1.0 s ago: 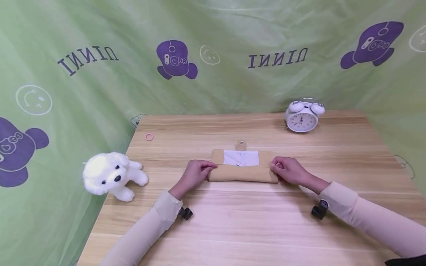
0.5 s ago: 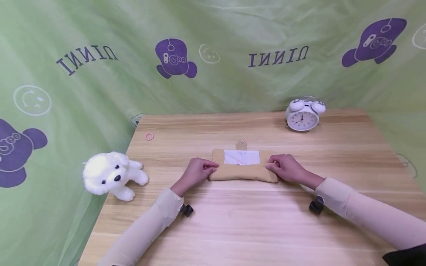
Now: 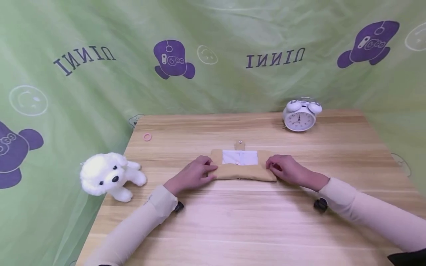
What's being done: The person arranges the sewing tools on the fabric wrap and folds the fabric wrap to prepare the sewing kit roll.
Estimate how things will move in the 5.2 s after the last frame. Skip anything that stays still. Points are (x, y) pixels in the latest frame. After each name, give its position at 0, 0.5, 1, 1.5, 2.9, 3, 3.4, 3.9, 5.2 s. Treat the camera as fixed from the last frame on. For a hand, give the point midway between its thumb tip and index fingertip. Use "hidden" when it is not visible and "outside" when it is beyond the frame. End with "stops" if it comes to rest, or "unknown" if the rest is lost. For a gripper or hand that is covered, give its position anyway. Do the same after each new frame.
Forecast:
left hand: (217, 173) (218, 174) (213, 166) (214, 159) (217, 157) (217, 157) (214, 161) (217, 168) (234, 170)
right hand: (269, 168) (269, 179) (270, 166) (266, 162) (261, 152) (262, 152) (263, 158) (266, 169) (242, 161)

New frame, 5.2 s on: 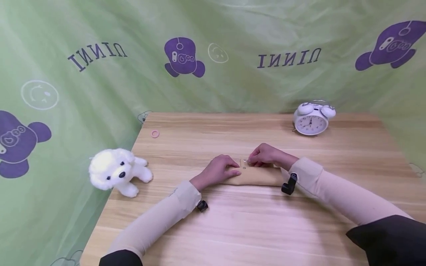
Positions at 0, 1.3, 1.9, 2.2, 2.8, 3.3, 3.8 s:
right hand: (249, 163) (246, 167) (246, 170) (247, 176) (247, 179) (256, 168) (262, 175)

